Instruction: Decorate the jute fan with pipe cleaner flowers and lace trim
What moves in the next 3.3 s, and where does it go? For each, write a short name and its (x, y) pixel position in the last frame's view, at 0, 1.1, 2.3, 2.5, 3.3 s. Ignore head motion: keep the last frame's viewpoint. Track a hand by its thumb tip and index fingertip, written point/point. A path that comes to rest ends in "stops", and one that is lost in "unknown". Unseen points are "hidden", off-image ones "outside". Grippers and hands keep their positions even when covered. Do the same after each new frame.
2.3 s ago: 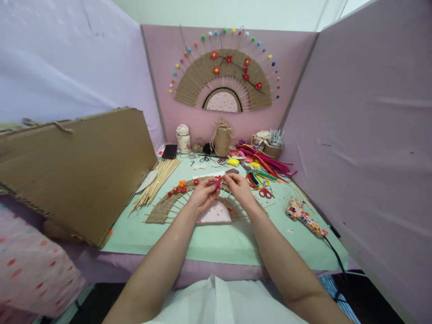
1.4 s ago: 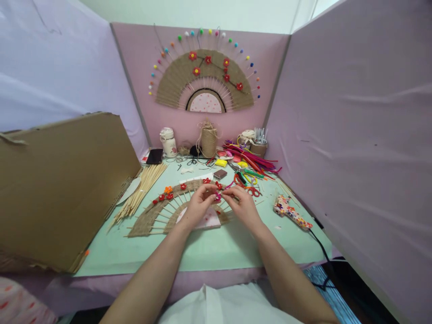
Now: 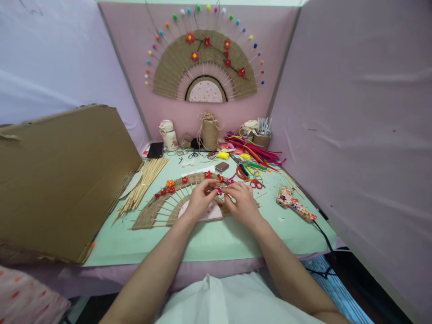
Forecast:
magenta pipe cleaner flower: (219, 191) (164, 167) (176, 191) stops
floral-patterned hot glue gun: (294, 203) (296, 193) (199, 192) stops
left hand: (218, 191)/(220, 182) (165, 168)/(159, 160) (174, 189)/(170, 178) stops
right hand: (226, 195)/(219, 192) (293, 201)/(293, 195) (199, 198)/(201, 211) stops

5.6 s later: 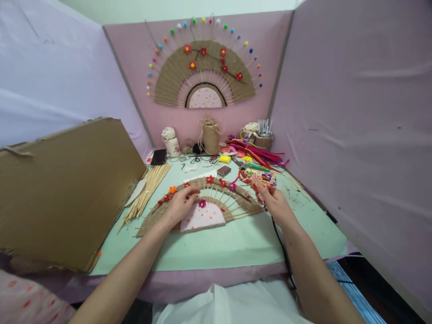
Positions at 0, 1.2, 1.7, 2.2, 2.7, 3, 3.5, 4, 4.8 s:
floral-patterned hot glue gun: (262, 183) (265, 189) (260, 184) (240, 188) (238, 187) (241, 184) (228, 189) stops
long translucent glue stick: hidden hidden hidden (213, 211) (215, 220) (215, 222) (211, 245) (193, 243) (189, 242)
left hand: (196, 194)/(200, 190) (268, 126)/(266, 128) unknown
right hand: (257, 184)/(251, 191) (266, 190)/(256, 194) (258, 190)/(259, 190) (240, 195)/(244, 194) (241, 195)/(245, 193) (243, 193)/(246, 189) (234, 200)/(233, 188) (233, 197)/(235, 182) (234, 198)/(238, 183)

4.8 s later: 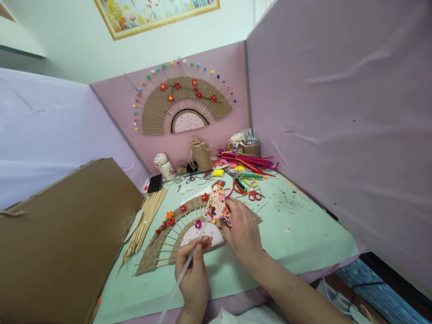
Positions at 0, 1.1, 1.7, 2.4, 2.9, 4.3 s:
floral-patterned hot glue gun: (217, 204) (220, 205) (218, 195) (219, 200) (215, 205) (213, 209)
long translucent glue stick: (183, 273) (185, 276) (218, 147) (220, 148) (221, 158) (231, 169)
left hand: (197, 245)/(194, 244) (202, 246)/(199, 243) (221, 164)/(217, 172) (224, 174)/(215, 179) (221, 182)/(215, 183) (198, 226)/(198, 227)
right hand: (224, 216)/(225, 200) (223, 216)/(225, 202) (217, 199)/(228, 202) (221, 200)/(226, 209) (220, 204)/(224, 213) (214, 215)/(224, 218)

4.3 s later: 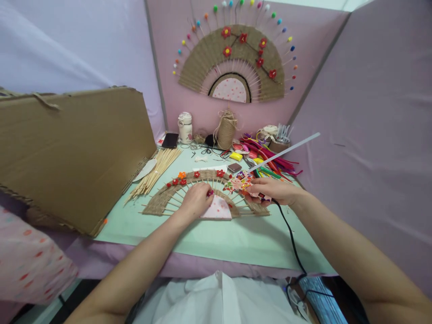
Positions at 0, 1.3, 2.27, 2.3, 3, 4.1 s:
magenta pipe cleaner flower: (210, 192) (207, 180) (208, 181) (208, 181) (208, 182) (190, 167)
floral-patterned hot glue gun: (242, 184) (228, 179) (228, 180) (228, 180) (228, 180) (234, 176)
long translucent glue stick: (282, 153) (297, 163) (293, 165) (293, 165) (292, 166) (314, 167)
left hand: (212, 194)/(211, 195) (208, 180)/(205, 180) (208, 181)/(205, 182) (208, 181)/(205, 182) (208, 182)/(205, 183) (191, 168)/(190, 169)
right hand: (244, 190)/(249, 196) (227, 186)/(235, 195) (226, 187)/(242, 201) (226, 187)/(242, 200) (227, 188)/(244, 202) (233, 185)/(247, 198)

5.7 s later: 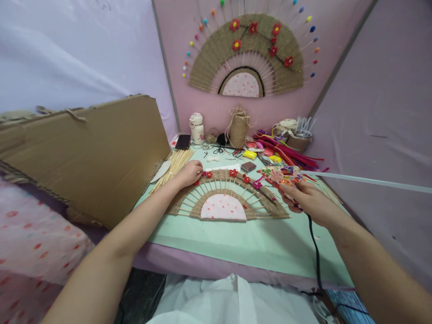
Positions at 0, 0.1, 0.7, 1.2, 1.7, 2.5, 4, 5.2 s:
floral-patterned hot glue gun: hidden (284, 176) (316, 174) (335, 189) (321, 193) (324, 201) stops
long translucent glue stick: hidden (368, 181) outside (396, 230) hidden hidden hidden hidden
left hand: (201, 172)/(204, 174) (198, 171)/(204, 173) (201, 171)/(204, 174) (201, 170)/(204, 171) (176, 170)/(180, 166) (206, 232)/(203, 226) (193, 239)/(201, 235) (200, 176)/(200, 178)

